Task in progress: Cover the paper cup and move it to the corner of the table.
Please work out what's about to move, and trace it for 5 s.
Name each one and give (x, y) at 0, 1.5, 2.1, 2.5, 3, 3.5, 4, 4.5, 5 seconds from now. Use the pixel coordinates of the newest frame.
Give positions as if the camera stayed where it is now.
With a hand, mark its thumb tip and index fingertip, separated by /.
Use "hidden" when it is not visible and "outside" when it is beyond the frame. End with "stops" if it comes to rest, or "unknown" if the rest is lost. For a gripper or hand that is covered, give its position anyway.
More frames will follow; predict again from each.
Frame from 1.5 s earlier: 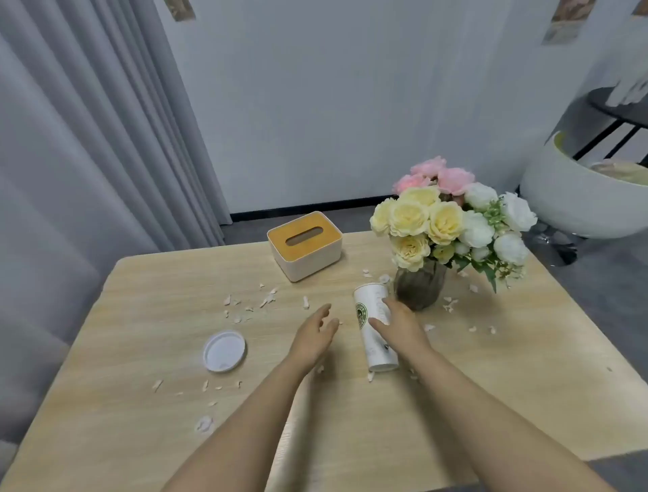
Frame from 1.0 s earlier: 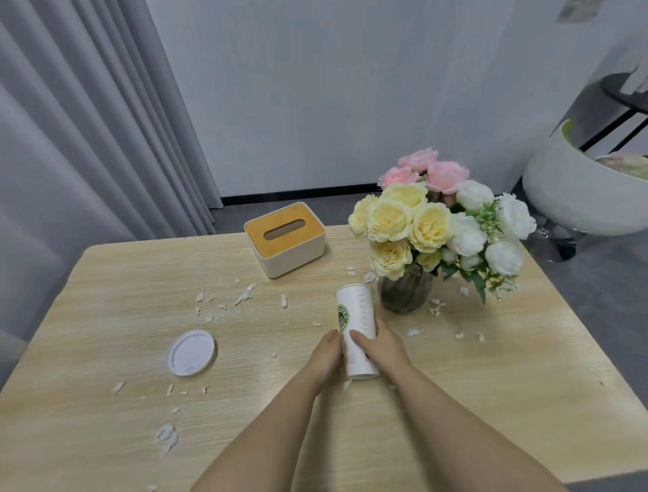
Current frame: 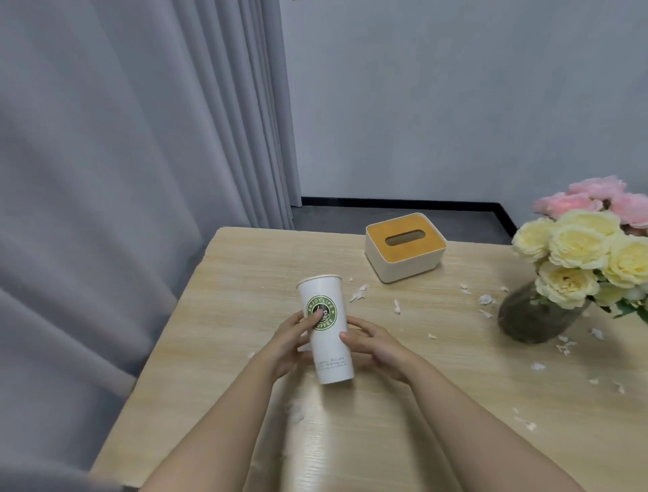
white paper cup with green logo: (326, 329) (338, 360) (367, 356) (372, 364) (369, 350) (362, 354) stops
white plastic cup lid: hidden (372, 299) (377, 304) (383, 310) (378, 304) (364, 310) (361, 313) stops
left hand: (324, 314)/(327, 314) (349, 345)/(332, 325) (382, 355)/(359, 317) (384, 363)/(362, 322) (381, 351)/(363, 312) (350, 310)/(353, 303) (343, 308)/(349, 304) (354, 314)/(350, 307) (354, 315)/(350, 290)
right hand: (336, 339)/(338, 323) (388, 299)/(389, 293) (388, 311)/(385, 284) (380, 325)/(388, 293) (365, 319)/(381, 286) (350, 325)/(376, 288) (353, 331)/(373, 295) (363, 326)/(379, 299) (372, 321)/(376, 292)

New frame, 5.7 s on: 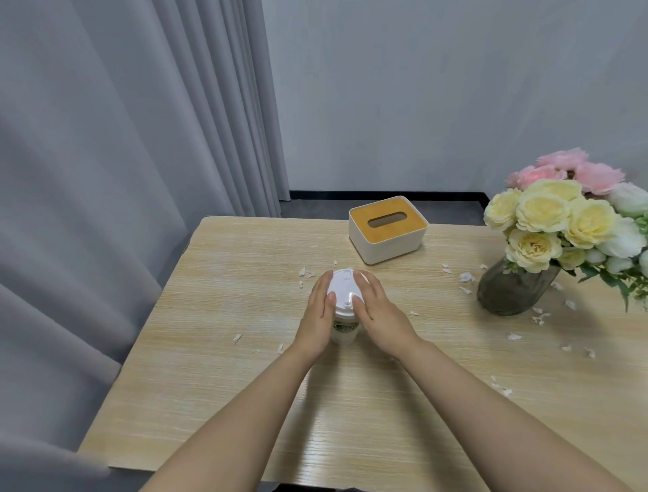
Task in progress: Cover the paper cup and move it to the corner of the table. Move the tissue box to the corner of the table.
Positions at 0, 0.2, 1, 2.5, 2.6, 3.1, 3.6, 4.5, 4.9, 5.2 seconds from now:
white paper cup with green logo: (344, 327) (344, 326) (330, 300) (211, 227) stops
white plastic cup lid: (344, 288) (344, 288) (324, 266) (201, 197) stops
white tissue box with yellow top: (388, 229) (388, 229) (388, 229) (388, 229) (388, 229) (388, 229) (388, 229) (334, 212) (273, 223) (264, 225)
left hand: (333, 291)/(331, 270) (334, 289)/(332, 270) (317, 272)/(310, 268) (184, 198)/(186, 208) (187, 199)/(190, 209) (258, 217)/(256, 223) (360, 233)/(344, 228) (323, 236)/(315, 218) (263, 246)/(252, 226) (259, 250)/(247, 231)
right hand: (354, 294)/(354, 269) (354, 294)/(354, 268) (334, 269)/(336, 253) (208, 192)/(214, 195) (212, 193)/(224, 196) (276, 206)/(286, 205) (391, 222)/(410, 213) (347, 220)/(374, 198) (287, 228)/(311, 206) (281, 231)/(301, 209)

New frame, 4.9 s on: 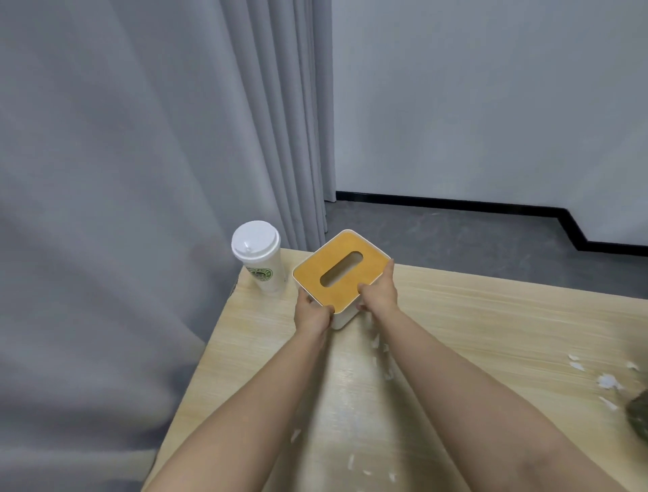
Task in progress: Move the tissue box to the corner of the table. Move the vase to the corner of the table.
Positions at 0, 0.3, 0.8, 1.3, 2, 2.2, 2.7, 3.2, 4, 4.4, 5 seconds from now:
white tissue box with yellow top: (342, 276) (330, 278) (329, 280) (345, 288) stops
glass vase with flowers: (640, 414) (640, 414) (640, 414) (640, 414) (640, 414) (640, 414) outside outside (284, 309) (237, 300) (233, 300)
left hand: (331, 311)/(317, 280) (324, 314)/(310, 286) (326, 314)/(306, 305) (422, 392)/(410, 363) outside/(646, 432) outside outside outside/(644, 387) (295, 380)/(265, 333) (252, 364)/(229, 324) (258, 365)/(232, 332)
right hand: (361, 286)/(392, 257) (351, 288)/(377, 258) (362, 296)/(389, 274) (475, 367)/(497, 350) outside outside outside outside (286, 361)/(306, 323) (239, 348)/(268, 312) (232, 353)/(270, 313)

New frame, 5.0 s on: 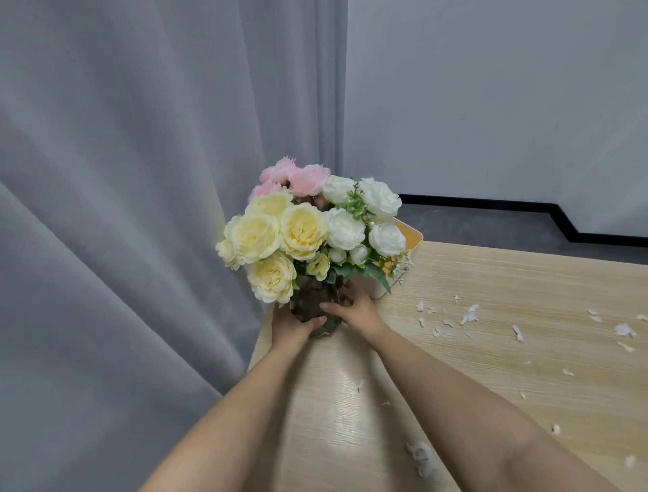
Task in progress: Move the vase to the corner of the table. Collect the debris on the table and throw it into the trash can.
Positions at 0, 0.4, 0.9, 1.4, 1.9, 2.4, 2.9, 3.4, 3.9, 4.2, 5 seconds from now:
glass vase with flowers: (316, 258) (313, 266) (313, 273) (312, 275) (313, 277) (307, 271) stops
white paper scrap: (517, 333) (517, 333) (517, 333) (517, 333) (517, 333) (517, 333) (517, 333) (517, 333) (516, 334) (504, 328) (463, 357)
left hand: (332, 319)/(301, 295) (327, 324)/(298, 300) (324, 327)/(298, 304) (323, 325)/(298, 304) (331, 341)/(308, 325) (383, 350)/(379, 350) (454, 354)/(469, 351) (474, 349)/(487, 345) (474, 346)/(489, 343) (464, 347)/(478, 345) (458, 339)/(474, 334)
right hand: (314, 305)/(333, 277) (314, 313)/(330, 283) (315, 321)/(331, 297) (319, 323)/(330, 293) (351, 337)/(367, 304) (418, 355)/(426, 323) (509, 366)/(507, 343) (530, 342)/(525, 325) (521, 336)/(516, 336) (506, 332)/(502, 329) (491, 337)/(487, 330)

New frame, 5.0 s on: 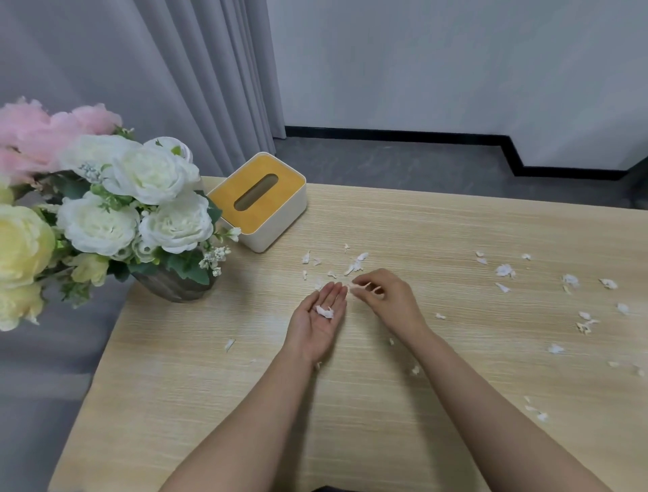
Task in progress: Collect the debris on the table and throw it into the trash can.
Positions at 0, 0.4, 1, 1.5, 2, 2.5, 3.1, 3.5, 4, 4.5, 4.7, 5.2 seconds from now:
white paper scrap: (324, 311) (315, 306) (311, 308) (314, 308) (312, 310) (302, 307) (296, 300) (294, 299) (297, 307) (294, 316) (291, 315) (286, 313)
white paper scrap: (356, 264) (356, 264) (360, 256) (315, 302) (314, 307) (304, 305) (298, 298) (296, 297) (299, 305) (296, 314) (293, 313) (289, 312)
left hand: (323, 293)/(338, 286) (313, 288)/(329, 281) (307, 293)/(325, 285) (315, 289)/(340, 282) (315, 291)/(334, 280) (305, 288)/(322, 278) (300, 283)/(317, 273) (298, 283)/(316, 273) (302, 290)/(319, 280) (299, 298)/(319, 289) (296, 298)/(314, 289) (293, 297)/(311, 288)
right hand: (351, 289)/(351, 282) (345, 272)/(361, 251) (354, 256)/(354, 255) (322, 305)/(314, 300) (322, 300)/(315, 287) (357, 284)/(357, 275) (345, 249)/(345, 251) (348, 249)/(346, 246) (314, 286)/(308, 283) (326, 286)/(320, 283) (334, 277)/(330, 275) (331, 273)/(331, 269)

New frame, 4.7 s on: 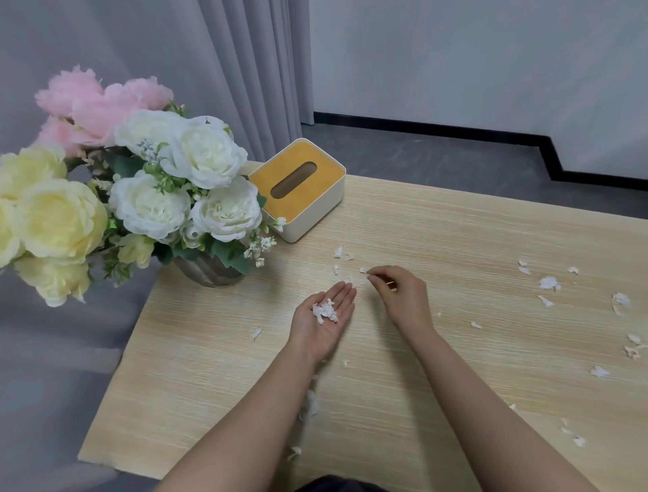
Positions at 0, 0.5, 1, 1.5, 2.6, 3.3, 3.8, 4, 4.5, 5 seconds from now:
white paper scrap: (324, 311) (318, 309) (314, 308) (307, 313) (319, 334) (314, 330) (305, 321) (303, 319) (302, 311) (300, 319)
white paper scrap: (326, 309) (320, 307) (316, 306) (309, 311) (321, 332) (316, 328) (307, 319) (305, 317) (304, 309) (302, 317)
left hand: (329, 294)/(350, 287) (325, 292)/(345, 285) (320, 292)/(340, 283) (312, 296)/(331, 287) (322, 317)/(340, 307) (315, 314)/(336, 305) (307, 307)/(328, 298) (307, 303)/(326, 294) (304, 297)/(324, 288) (303, 303)/(323, 297)
right hand: (371, 276)/(366, 274) (363, 270)/(364, 266) (365, 258)/(364, 256) (358, 287)/(357, 286) (333, 323)/(325, 320) (362, 296)/(359, 286) (349, 282)/(352, 277) (352, 275)/(351, 278) (353, 259)/(350, 262) (338, 279)/(334, 278)

